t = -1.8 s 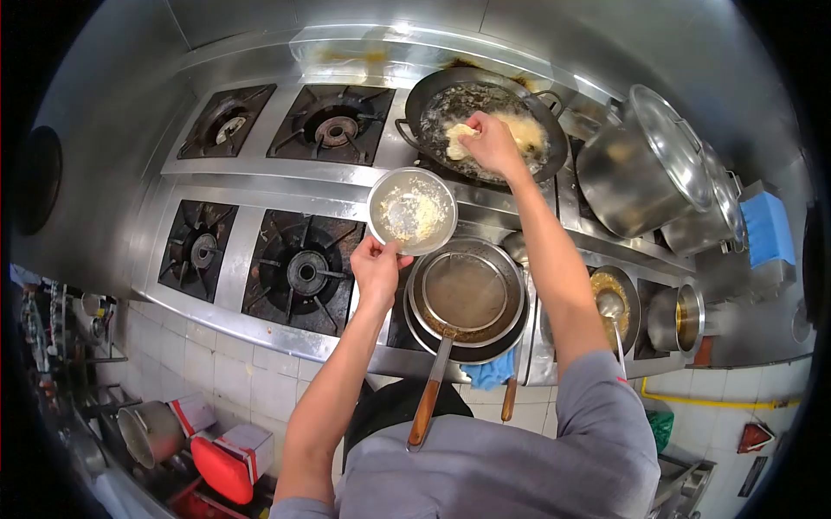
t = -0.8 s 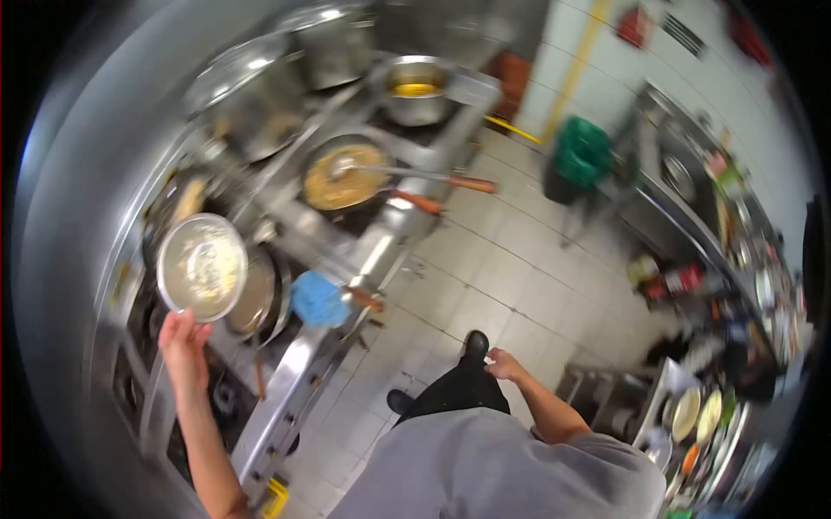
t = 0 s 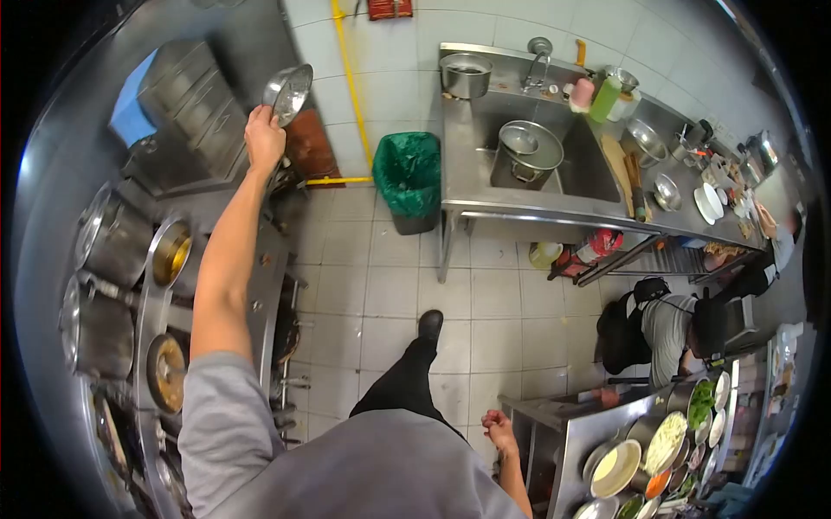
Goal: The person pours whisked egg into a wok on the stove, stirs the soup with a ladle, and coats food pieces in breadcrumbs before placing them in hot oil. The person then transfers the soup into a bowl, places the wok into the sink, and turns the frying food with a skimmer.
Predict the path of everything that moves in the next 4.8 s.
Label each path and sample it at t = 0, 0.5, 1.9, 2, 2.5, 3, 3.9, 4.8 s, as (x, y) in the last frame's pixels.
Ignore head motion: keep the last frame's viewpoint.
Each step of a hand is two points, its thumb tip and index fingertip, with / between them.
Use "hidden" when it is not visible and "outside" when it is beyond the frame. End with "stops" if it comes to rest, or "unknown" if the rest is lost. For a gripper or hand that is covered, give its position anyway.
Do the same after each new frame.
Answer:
small steel bowl: (288, 95) (445, 66) (539, 139) (539, 139) hidden hidden hidden hidden
long steel ladle with wooden grip: (195, 363) (195, 363) (195, 363) (195, 363) (195, 363) (189, 359) (180, 349) (169, 342)
left hand: (273, 116)/(271, 110) (420, 79)/(418, 75) (483, 411)/(489, 420) (474, 427)/(479, 431) (398, 459)/(404, 464) (323, 480)/(329, 484) (255, 478)/(261, 473) (188, 400)/(198, 396)
right hand: (484, 417)/(487, 411) (539, 327)/(543, 328) (473, 308)/(482, 296) (433, 320)/(439, 310) (201, 379)/(186, 362) (194, 370)/(191, 361) (190, 375)/(189, 364) (166, 338)/(160, 331)

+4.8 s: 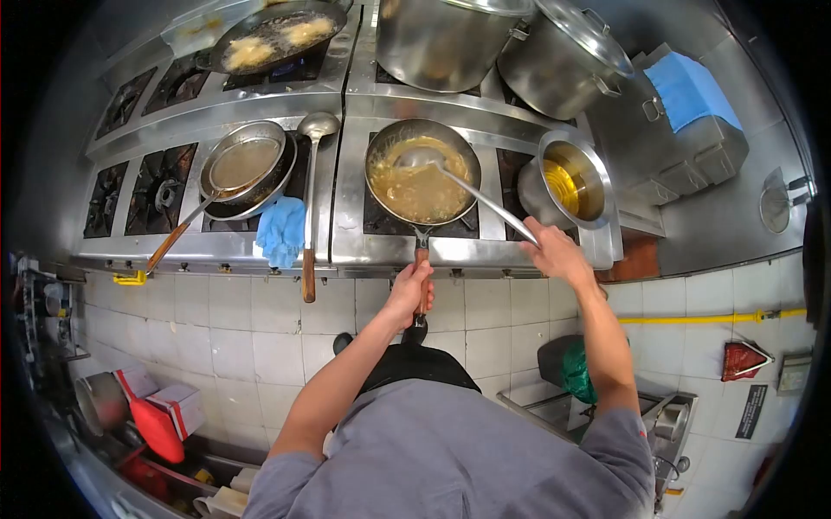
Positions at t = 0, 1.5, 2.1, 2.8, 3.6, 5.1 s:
long steel ladle with wooden grip: (491, 205) (480, 254) (484, 234) (479, 207) (468, 241) (489, 244)
right hand: (524, 242)/(530, 227) (493, 265)/(482, 279) (486, 272)/(498, 267) (527, 229)/(522, 217) (466, 265)/(472, 266) (494, 289)/(501, 294)

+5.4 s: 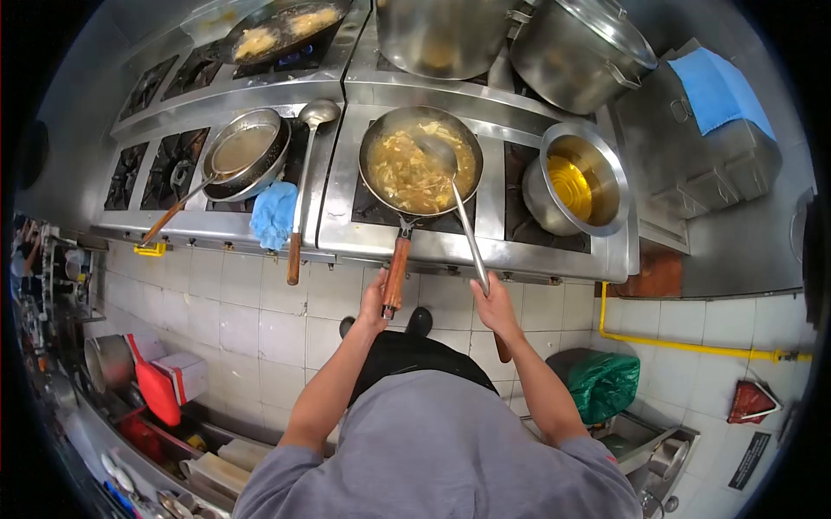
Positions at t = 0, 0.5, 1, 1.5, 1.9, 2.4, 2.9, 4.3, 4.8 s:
long steel ladle with wooden grip: (470, 235) (493, 229) (462, 220) (488, 214) (464, 226) (472, 234) (480, 226) (491, 239) (452, 238)
left hand: (380, 266)/(396, 277) (388, 264)/(395, 263) (384, 257)/(406, 263) (390, 261)/(405, 266) (383, 258)/(410, 263) (369, 265)/(382, 267) (379, 261)/(388, 262) (383, 261)/(395, 262) (400, 249)/(393, 259)
right hand: (475, 280)/(483, 284) (494, 258)/(506, 266) (460, 233)/(474, 240) (516, 259)/(526, 252) (470, 249)/(476, 260) (481, 274)/(485, 286) (481, 255)/(489, 260) (484, 288)/(490, 296) (443, 287)/(452, 290)

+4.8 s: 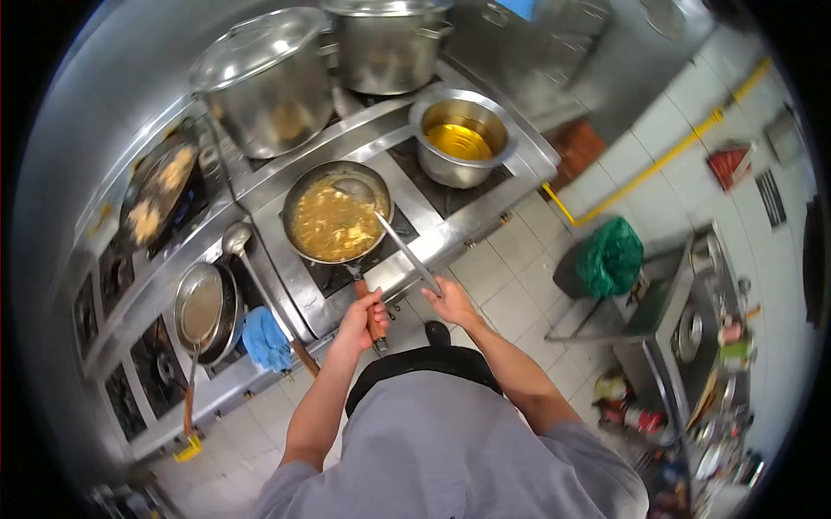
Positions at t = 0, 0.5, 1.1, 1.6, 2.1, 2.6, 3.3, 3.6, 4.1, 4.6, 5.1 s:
wok with wooden handle: (338, 213) (347, 222) (476, 263) (620, 307) (678, 338) (717, 358) (733, 419) (731, 434) stops
long steel ladle with wooden grip: (405, 249) (421, 307) (529, 365) (630, 415) (677, 422) (711, 415) (722, 469) (717, 482) (712, 489) stops
left hand: (376, 287)/(377, 298) (354, 323)/(342, 326) (445, 407)/(437, 367) (589, 416)/(591, 407) (665, 403)/(665, 395) (713, 390)/(715, 383) (727, 440)/(729, 436) (726, 451)/(727, 446) stops
right hand: (428, 289)/(436, 286) (438, 354)/(440, 349) (523, 414)/(527, 407) (614, 453)/(617, 447) (664, 447)/(662, 446) (701, 432)/(697, 435) (713, 478)/(710, 478) (710, 487)/(708, 488) stops

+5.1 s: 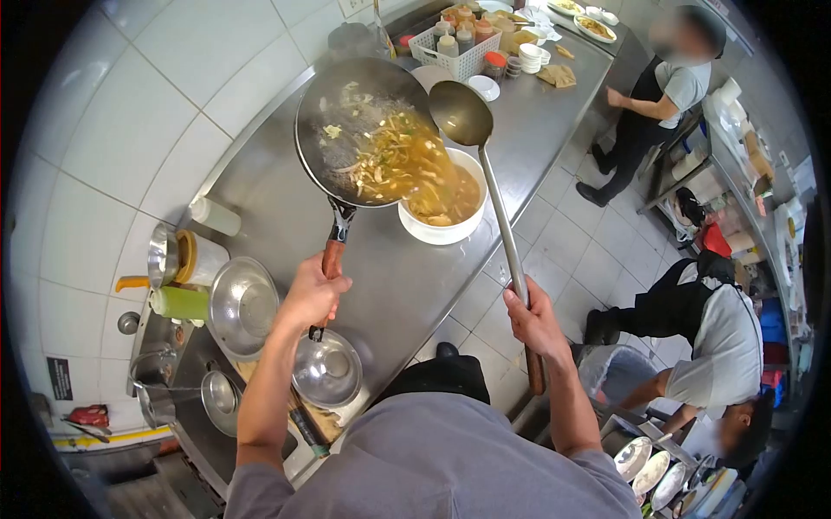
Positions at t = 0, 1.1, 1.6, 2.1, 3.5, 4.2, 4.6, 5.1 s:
wok with wooden handle: (366, 132) (408, 119) (405, 113) (284, 183) (213, 409) stops
long steel ladle with wooden grip: (506, 234) (489, 235) (501, 253) (416, 283) (242, 432) (242, 432) (242, 432) hidden
left hand: (349, 278)/(337, 270) (343, 281)/(339, 267) (327, 279)/(324, 262) (287, 362)/(276, 354) (243, 468)/(244, 465) outside/(290, 518) outside outside
right hand: (509, 289)/(511, 298) (511, 288)/(520, 277) (528, 308)/(538, 288) (411, 354)/(417, 354) (175, 358)/(165, 354) (240, 498)/(233, 493) outside/(313, 507) outside/(311, 513)

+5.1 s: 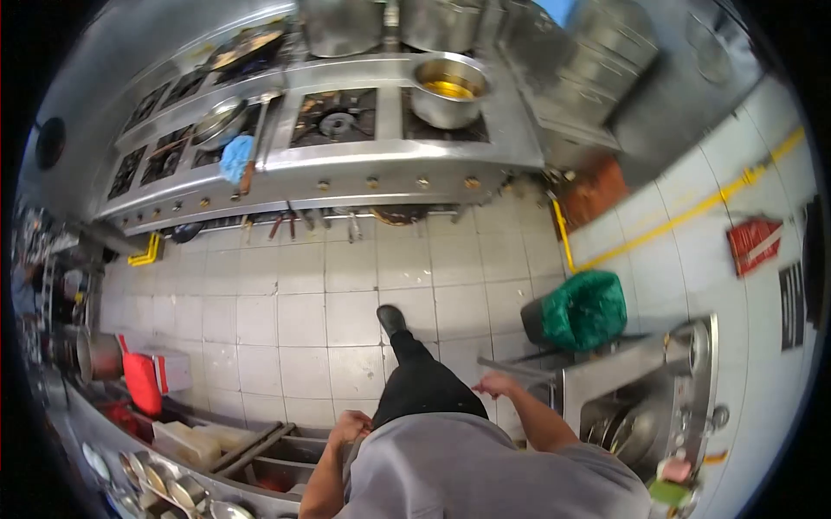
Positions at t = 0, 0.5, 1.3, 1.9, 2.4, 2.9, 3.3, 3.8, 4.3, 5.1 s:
mesh skimmer with wooden handle: (208, 127) (208, 127) (208, 127) (259, 26) (279, 36) (265, 37) (248, 45) (242, 38) (250, 47) (230, 41)
breaded food piece: hidden (225, 61) (225, 61) (225, 61) (225, 61) (212, 60) (199, 60) (199, 60) (199, 60) hidden
breaded food piece: hidden (265, 42) (265, 42) (265, 42) (255, 43) (224, 47) (206, 49) (194, 50) (194, 50) hidden
left hand: (373, 423)/(369, 422) (325, 386)/(323, 395) (246, 381)/(251, 385) (203, 355)/(208, 362) (176, 278)/(179, 283) (164, 301)/(168, 307) (167, 293)/(171, 298) (166, 295)/(170, 301) (173, 279)/(178, 285) (238, 200)/(247, 197)
right hand: (473, 385)/(478, 389) (394, 261)/(395, 264) (157, 145)/(158, 162) (233, 60)/(237, 61) (256, 45)/(262, 47) (240, 48)/(241, 50) (225, 53)/(222, 54) (222, 47)/(222, 49) (231, 54)/(234, 57) (206, 57)/(211, 56)

